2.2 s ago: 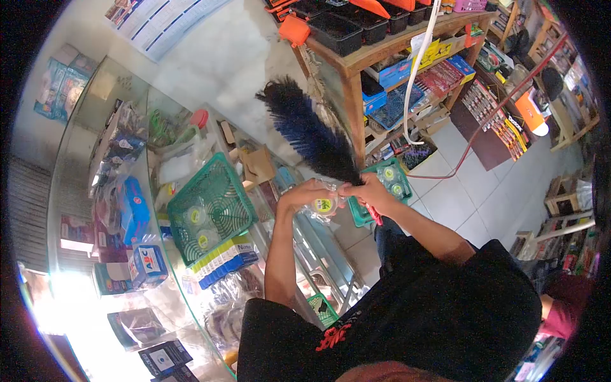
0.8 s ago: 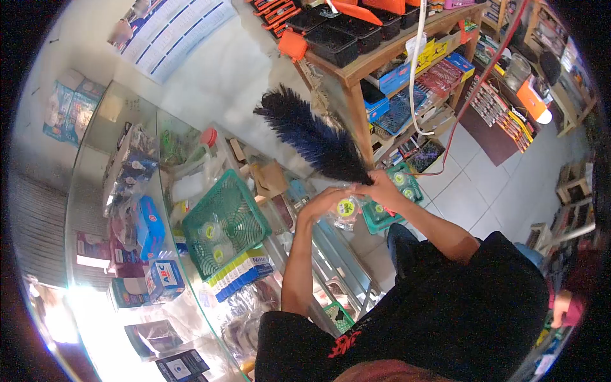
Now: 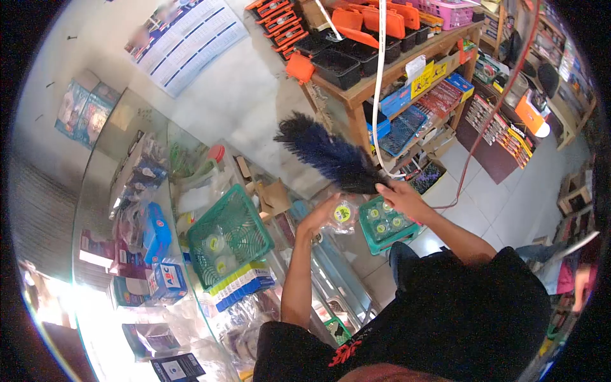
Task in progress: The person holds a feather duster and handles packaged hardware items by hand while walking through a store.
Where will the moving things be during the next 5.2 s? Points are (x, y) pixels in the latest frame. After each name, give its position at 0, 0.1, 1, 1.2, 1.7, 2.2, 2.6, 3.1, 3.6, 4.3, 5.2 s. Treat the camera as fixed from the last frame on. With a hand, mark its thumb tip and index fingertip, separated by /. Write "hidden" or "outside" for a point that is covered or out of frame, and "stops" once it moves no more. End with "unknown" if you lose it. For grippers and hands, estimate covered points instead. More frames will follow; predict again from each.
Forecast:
black and blue feather duster: (336, 159) (341, 157) (370, 190) (380, 189) (367, 191) (374, 179) (367, 193) (379, 171) (356, 210) (353, 197) (356, 193)
clear plastic packet with round yellow label: (342, 214) (340, 210) (330, 216) (329, 208) (326, 214) (320, 198) (321, 203) (314, 194) (295, 187) hidden (301, 189)
left hand: (340, 198)/(352, 202) (339, 199)/(347, 199) (331, 202)/(332, 190) (334, 204)/(333, 185) (330, 204)/(331, 189) (324, 194)/(320, 182) (329, 207)/(329, 191) (313, 190)/(314, 177) (290, 187)/(295, 173) (316, 197)/(311, 186) (290, 185)/(298, 177)
right hand: (377, 188)/(385, 202) (389, 185)/(397, 196) (422, 194)/(427, 189) (428, 190)/(435, 187) (416, 193)/(429, 192) (420, 182)/(434, 188) (409, 196)/(427, 206) (419, 197)/(433, 211) (402, 216)/(414, 227) (396, 211)/(408, 223) (397, 215)/(409, 227)

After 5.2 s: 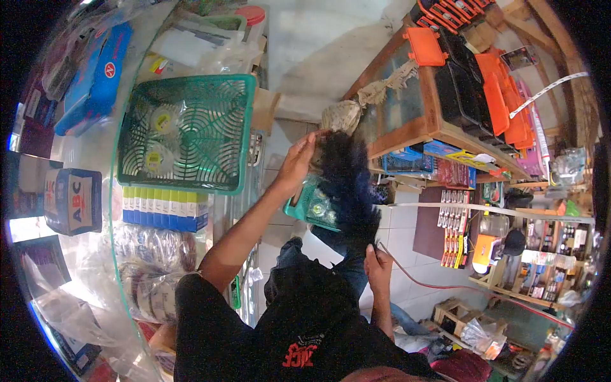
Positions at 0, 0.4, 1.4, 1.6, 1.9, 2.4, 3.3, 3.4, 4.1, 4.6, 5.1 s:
black and blue feather duster: (351, 193) (336, 198) (318, 193) (337, 177) (332, 175) (325, 174) (365, 156) (355, 165) (341, 182) (374, 174) (342, 187)
clear plastic packet with round yellow label: (320, 153) (315, 139) (306, 130) (296, 141) (292, 139) (299, 139) (314, 139) (311, 138) (311, 136) (312, 135) (305, 128)
left hand: (316, 140)/(326, 135) (297, 131)/(328, 132) (278, 123)/(314, 120) (274, 123)/(305, 120) (272, 128)/(299, 123) (269, 116)/(302, 113) (304, 136)/(313, 126) (307, 141)/(312, 128) (304, 143)/(314, 134) (305, 141)/(308, 133) (298, 130)/(305, 131)
right hand: (369, 248)/(369, 265) (366, 246)/(368, 263) (357, 234)/(362, 250) (358, 230)/(360, 246) (357, 228)/(360, 244) (355, 224)/(359, 241) (382, 205)/(384, 225) (380, 209)/(384, 228) (379, 224)/(382, 242) (388, 229)/(388, 247) (375, 237)/(378, 254)

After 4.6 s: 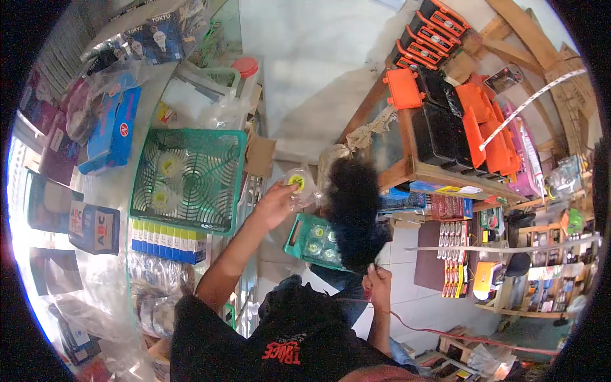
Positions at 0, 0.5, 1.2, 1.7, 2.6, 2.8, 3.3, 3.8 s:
black and blue feather duster: (356, 216) (326, 229) (334, 231) (342, 233) (338, 246) (335, 242) (345, 236) (353, 224)
clear plastic packet with round yellow label: (297, 183) (290, 178) (298, 179) (302, 189) (307, 194) (308, 191) (305, 189) (304, 188)
left hand: (291, 189)/(294, 181) (284, 180)/(291, 180) (289, 185)/(292, 179) (295, 193)/(296, 182) (302, 201)/(302, 185) (297, 199)/(299, 188) stops
right hand: (370, 266)/(370, 282) (358, 273)/(362, 289) (363, 272)/(366, 287) (367, 279)/(369, 293) (374, 286)/(376, 300) (370, 284)/(374, 299) (373, 278)/(375, 293) (376, 270)/(378, 286)

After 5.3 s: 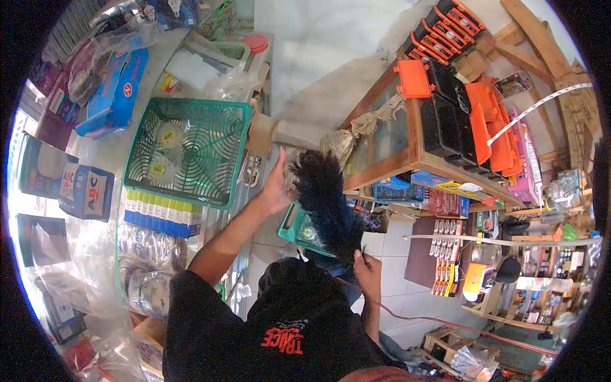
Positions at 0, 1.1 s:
left hand: (285, 149)/(314, 156) (283, 186)/(295, 182)
right hand: (358, 254)/(360, 270) (360, 244)/(366, 259)

